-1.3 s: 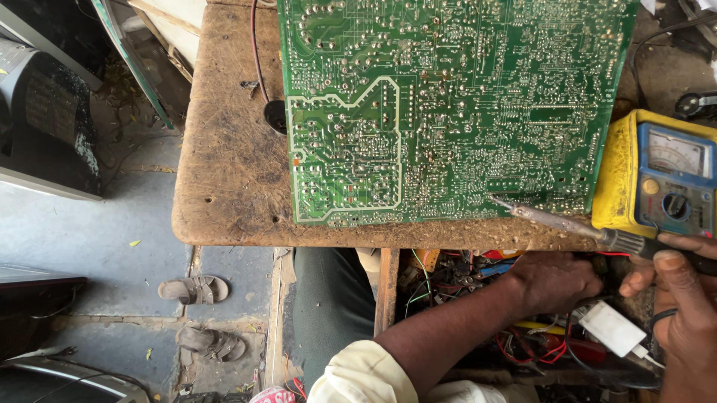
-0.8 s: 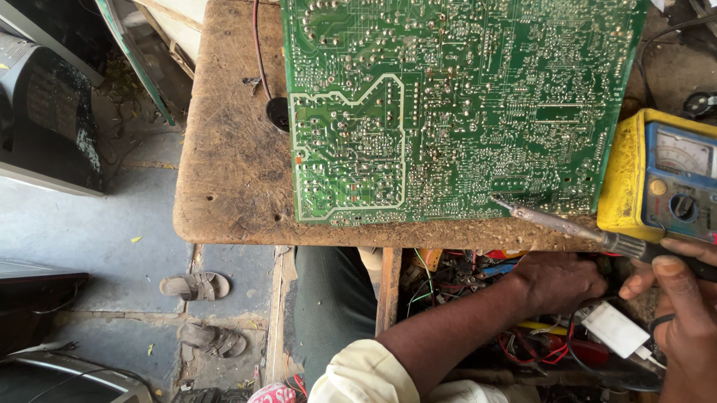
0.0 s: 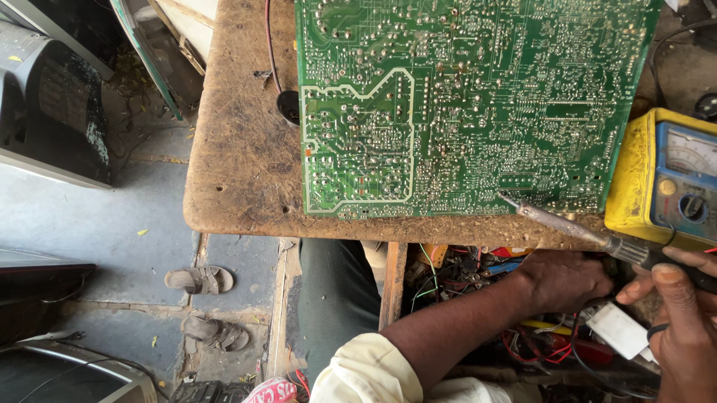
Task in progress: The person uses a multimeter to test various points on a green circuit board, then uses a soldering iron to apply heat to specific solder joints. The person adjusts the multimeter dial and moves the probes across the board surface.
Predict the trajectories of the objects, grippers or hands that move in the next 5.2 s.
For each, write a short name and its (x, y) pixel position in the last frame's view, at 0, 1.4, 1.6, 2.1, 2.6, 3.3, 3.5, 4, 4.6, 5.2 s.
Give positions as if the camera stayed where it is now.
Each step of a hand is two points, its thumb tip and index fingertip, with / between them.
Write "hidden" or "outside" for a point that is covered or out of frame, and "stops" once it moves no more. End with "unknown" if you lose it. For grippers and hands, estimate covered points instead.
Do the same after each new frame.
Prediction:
soldering iron: (626, 247) outside outside outside outside outside outside outside stops
blue multimeter in yellow case: (673, 181) (673, 181) (673, 181) (673, 181) (673, 181) (673, 181) (673, 181) (673, 181) (659, 174) outside
small blue screwdriver: hidden hidden hidden hidden hidden hidden (522, 311) (547, 315) hidden hidden
left hand: (592, 297)/(589, 301) (557, 294)/(551, 295) (553, 289)/(547, 288) (563, 287)/(543, 275) (554, 288)/(544, 284) (633, 294)/(623, 278) (574, 278)/(572, 250) (523, 327)/(514, 283) (488, 285)/(472, 281) (503, 298)/(485, 288)
right hand: (662, 269)/(669, 264) outside outside outside outside (572, 310)/(584, 308) (522, 314)/(535, 302) (566, 328)/(579, 317) (647, 244)/(667, 224) outside

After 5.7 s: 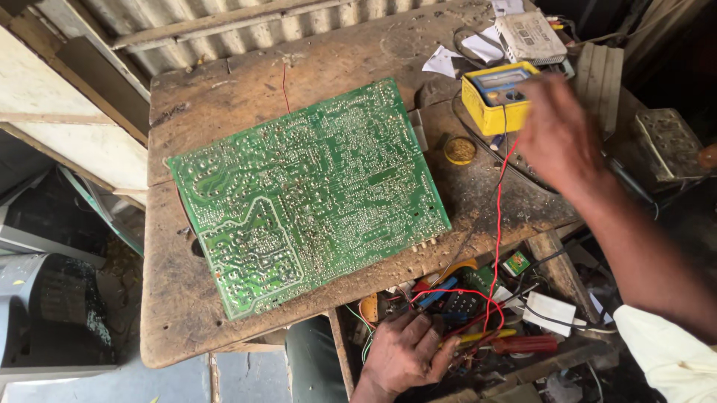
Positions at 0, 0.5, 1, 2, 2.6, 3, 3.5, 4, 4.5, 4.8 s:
small blue screwdriver: hidden hidden (567, 232) (524, 179) (525, 184) (544, 185) (565, 221) (545, 219) (540, 242) (523, 278)
round yellow flux tin: (459, 150) (464, 160) (460, 189) stops
left hand: (453, 341)/(439, 327) (450, 325)/(436, 299) (459, 340)/(451, 318) (511, 326)/(510, 309) (516, 308)/(508, 296) (517, 307)/(513, 291) (502, 293)/(498, 288) (508, 296)/(512, 285) (500, 294)/(488, 283) (326, 292)/(302, 276)
right hand: (530, 120)/(524, 97) (472, 173)/(472, 146) (569, 179)/(577, 155) (497, 183)/(507, 172) (496, 190)/(511, 183) (515, 187)/(531, 179) (543, 218)/(539, 218) (529, 225)/(537, 218) (523, 244)/(528, 238) (509, 280)/(510, 266)

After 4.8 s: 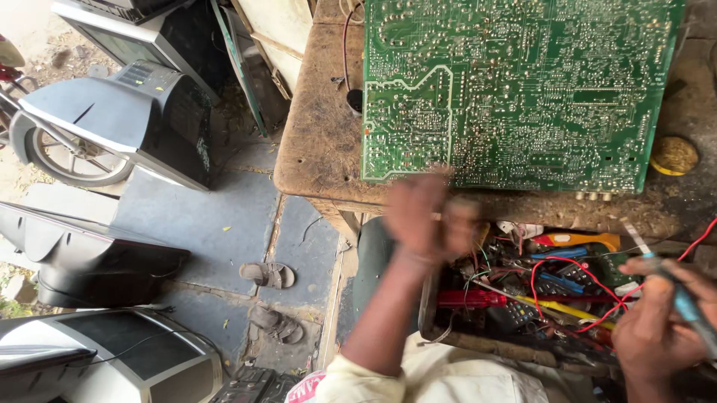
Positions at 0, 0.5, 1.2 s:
small blue screwdriver: (676, 289) (540, 259) (536, 261)
left hand: (464, 197)/(450, 171) (313, 106)/(321, 104) (339, 104)/(341, 111)
right hand: (655, 283)/(664, 270) (524, 244)/(539, 235) (519, 244)/(525, 233)

